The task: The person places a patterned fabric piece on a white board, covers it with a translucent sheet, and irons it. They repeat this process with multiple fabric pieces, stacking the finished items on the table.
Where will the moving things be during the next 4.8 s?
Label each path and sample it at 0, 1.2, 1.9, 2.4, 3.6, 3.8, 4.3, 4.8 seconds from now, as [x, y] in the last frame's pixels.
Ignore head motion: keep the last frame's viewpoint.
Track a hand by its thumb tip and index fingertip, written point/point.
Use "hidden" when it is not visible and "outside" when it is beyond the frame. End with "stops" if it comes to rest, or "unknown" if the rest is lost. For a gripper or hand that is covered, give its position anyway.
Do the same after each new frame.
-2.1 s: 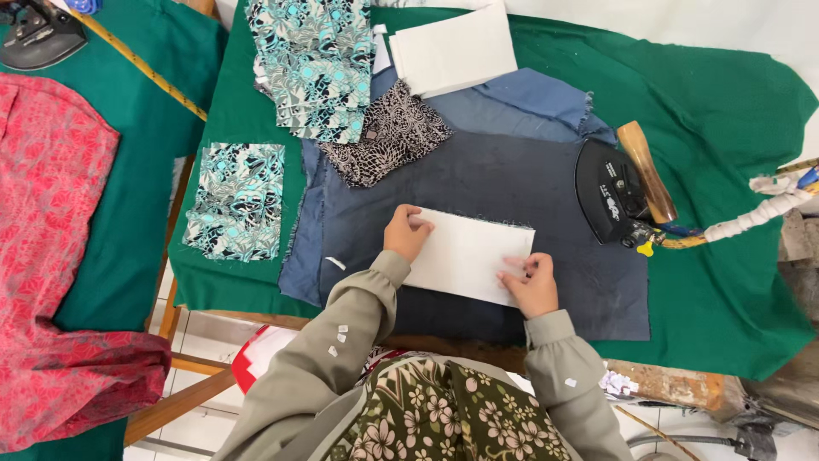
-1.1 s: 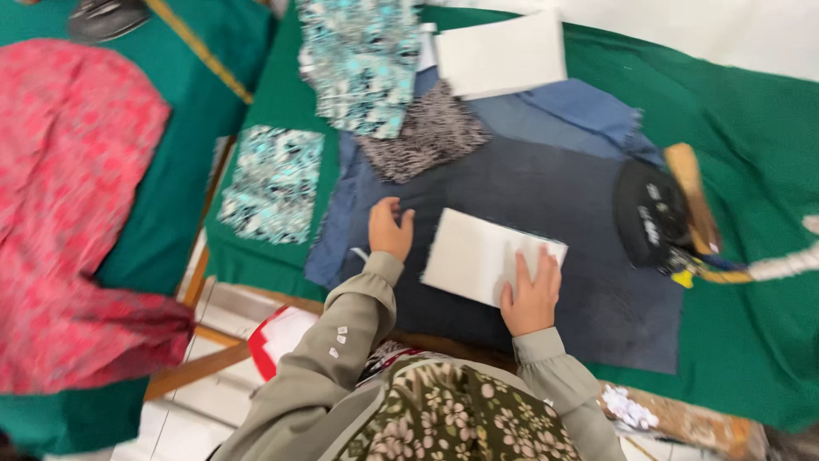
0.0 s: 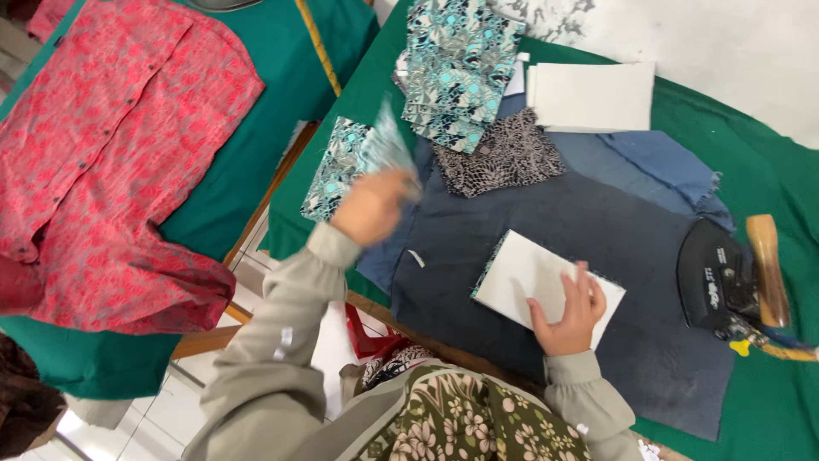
black iron with wooden handle: [727, 278] [727, 278] [727, 278] [727, 278] [540, 284] [541, 281] stops
turquoise patterned fabric piece: [390, 154] [532, 294] [540, 288] [505, 274] stops
left hand: [391, 205]/[410, 197] [507, 246]/[500, 243] [541, 295]/[552, 260] [537, 293]/[539, 249] [403, 220]/[385, 194] stops
right hand: [530, 299]/[564, 273] [596, 298]/[607, 306] [564, 311]/[594, 285] [648, 286]/[694, 268] [548, 273]/[575, 264] [546, 275]/[571, 266] stops

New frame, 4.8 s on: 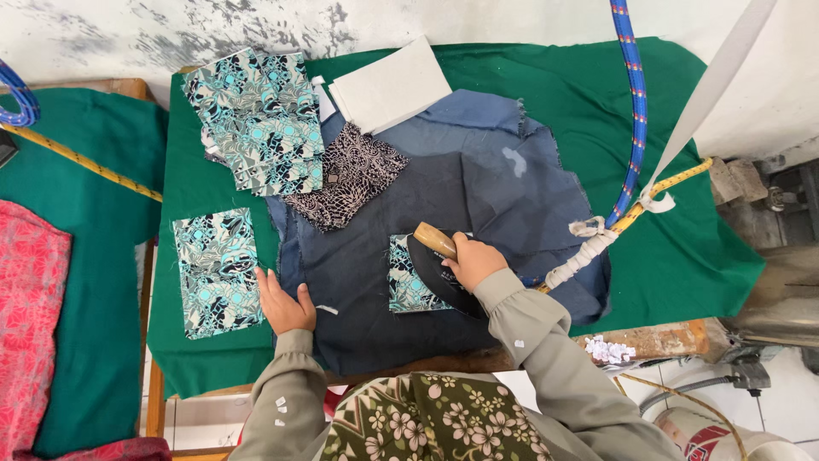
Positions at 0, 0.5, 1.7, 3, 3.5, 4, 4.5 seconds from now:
black iron with wooden handle: [443, 266] [447, 268] [578, 255] [518, 279] [421, 263] [420, 274] [416, 292]
left hand: [302, 284]/[269, 271] [300, 286]/[267, 271] [422, 208]/[417, 183] [361, 322]/[337, 313] [326, 326]/[299, 320] [315, 325]/[286, 322] [299, 326]/[267, 328]
right hand: [443, 260]/[459, 248] [448, 261]/[463, 241] [584, 246]/[600, 227] [524, 273]/[535, 258] [422, 249]/[428, 233] [425, 263]/[431, 246] [431, 280]/[428, 269]

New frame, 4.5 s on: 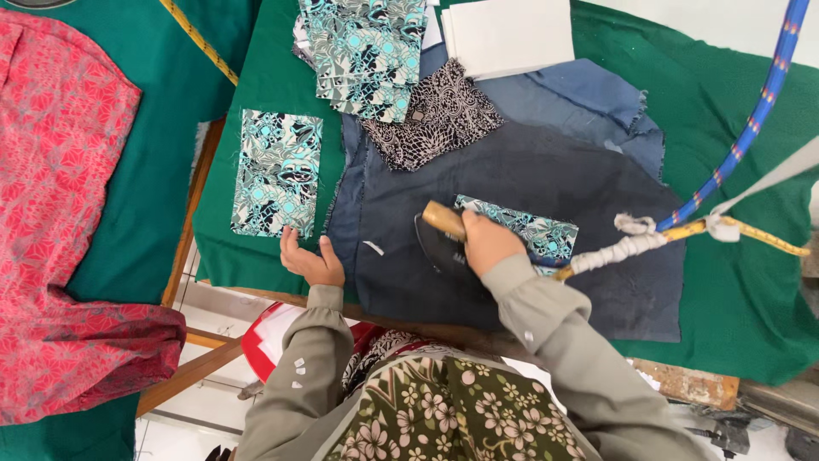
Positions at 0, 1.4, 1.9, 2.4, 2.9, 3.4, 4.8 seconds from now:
black iron with wooden handle: [450, 243] [497, 228] [610, 257] [611, 254] [609, 250] [601, 230] [517, 218]
turquoise patterned fabric piece: [527, 234] [527, 234] [506, 246] [520, 243] [506, 163] [367, 31] [367, 31]
left hand: [324, 238]/[293, 230] [391, 229]/[389, 221] [460, 203]/[455, 193] [465, 192]/[461, 188] [418, 149]/[419, 143] [344, 166]/[322, 150] [334, 221]/[305, 206]
right hand: [470, 236]/[470, 225] [522, 223]/[530, 208] [625, 254]/[639, 240] [626, 247]/[642, 234] [617, 242]/[639, 235] [605, 229]/[633, 215] [525, 205]/[540, 191]

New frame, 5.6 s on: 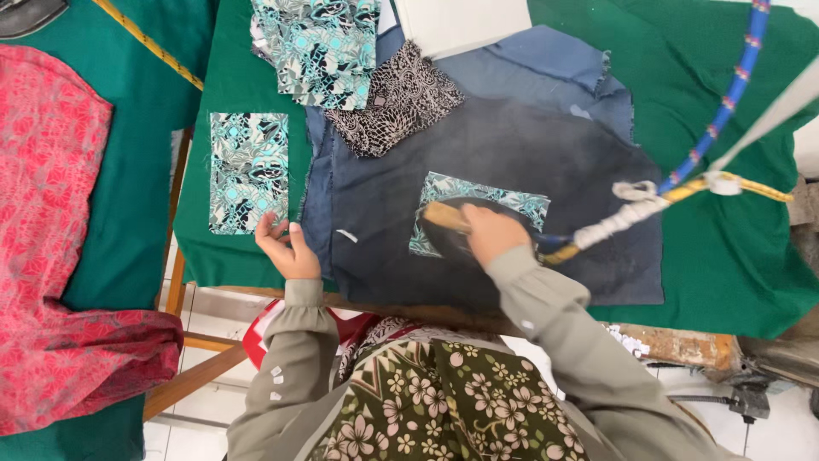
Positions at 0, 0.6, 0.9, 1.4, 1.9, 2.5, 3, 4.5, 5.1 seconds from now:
black iron with wooden handle: [468, 232] [564, 217] [594, 226] [583, 213] [422, 198] [444, 223] [507, 236] [575, 219] [437, 201]
turquoise patterned fabric piece: [484, 205] [484, 205] [476, 230] [317, 4] [319, 34] [319, 34] [319, 34] hidden hidden
left hand: [294, 229]/[266, 218] [392, 197]/[391, 189] [436, 190]/[427, 181] [299, 138]/[256, 122] [278, 253]/[249, 244] [286, 235]/[255, 223] [328, 217]/[300, 199] [293, 151]/[270, 140] [248, 238]/[230, 232]
right hand: [469, 228]/[470, 220] [552, 209]/[573, 199] [604, 216]/[626, 208] [587, 207]/[613, 185] [412, 187]/[434, 175] [442, 217]/[461, 204] [507, 250]/[524, 225] [591, 215]/[602, 197] [444, 186]/[453, 179]

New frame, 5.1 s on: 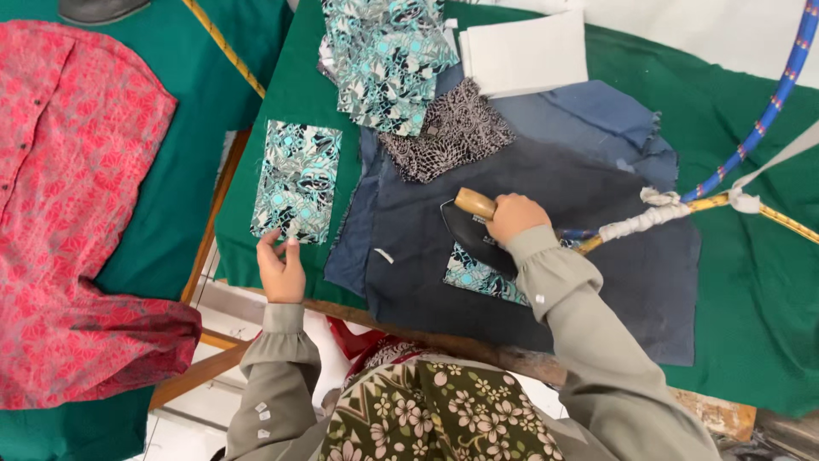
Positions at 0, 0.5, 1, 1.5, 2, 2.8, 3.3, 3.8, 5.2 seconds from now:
black iron with wooden handle: [481, 230] [518, 258] [542, 320] [640, 275] [641, 269] [475, 260] [549, 310] [600, 238] [655, 257]
turquoise patterned fabric piece: [484, 273] [484, 273] [484, 273] [530, 267] [402, 44] [391, 60] [391, 60] [391, 60] hidden
turquoise patterned fabric piece: hidden hidden hidden hidden [532, 260] [532, 260] [532, 260] [521, 232] [374, 28]
left hand: [293, 242]/[277, 232] [307, 236]/[292, 225] [411, 231]/[408, 222] [481, 235]/[476, 221] [353, 100]/[327, 88] [337, 252]/[325, 244] [339, 246]/[329, 238] [453, 229]/[442, 214] [342, 219]/[306, 205]
right hand: [490, 218]/[499, 211] [537, 248]/[542, 247] [562, 323]/[567, 317] [663, 271]/[674, 261] [662, 266]/[674, 255] [485, 249]/[491, 248] [562, 308]/[570, 301] [619, 235]/[636, 227] [588, 146]/[591, 127]

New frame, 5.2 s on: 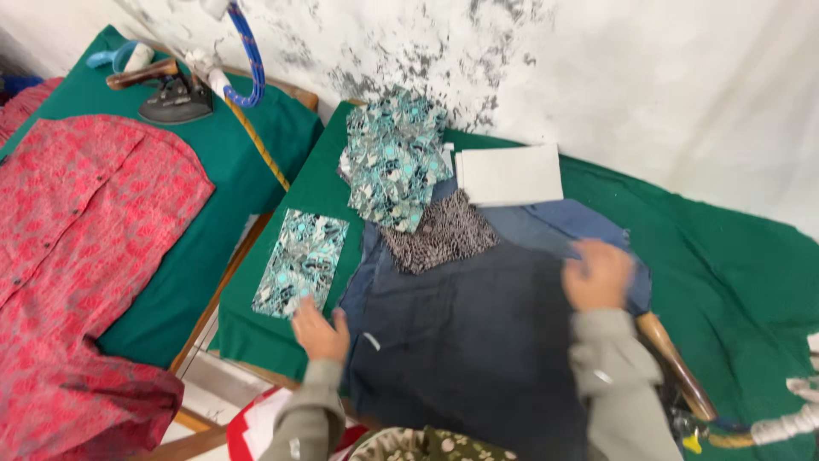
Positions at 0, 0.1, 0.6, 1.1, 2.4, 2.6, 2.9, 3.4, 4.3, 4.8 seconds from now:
white rectangular board: [511, 175] [511, 175] [511, 175] [509, 177] [482, 365] [492, 351] stops
translucent white sheet: [263, 455] [263, 455] [263, 455] [263, 455] [263, 455] [263, 455] [266, 459] [269, 456] outside [480, 437]
left hand: [339, 311]/[308, 295] [362, 323]/[338, 302] [357, 340]/[346, 321] [360, 344]/[349, 324] [225, 448]/[200, 445] outside outside [257, 460]/[254, 460] [342, 445]/[372, 419] [440, 376]/[440, 374]
right hand: [574, 267]/[576, 251] [511, 238]/[511, 228] [498, 205]/[496, 194] [506, 206]/[497, 196] [461, 428]/[456, 401] [450, 434]/[456, 401] [454, 417]/[464, 392] [471, 411]/[476, 392] outside [538, 418]/[536, 418]

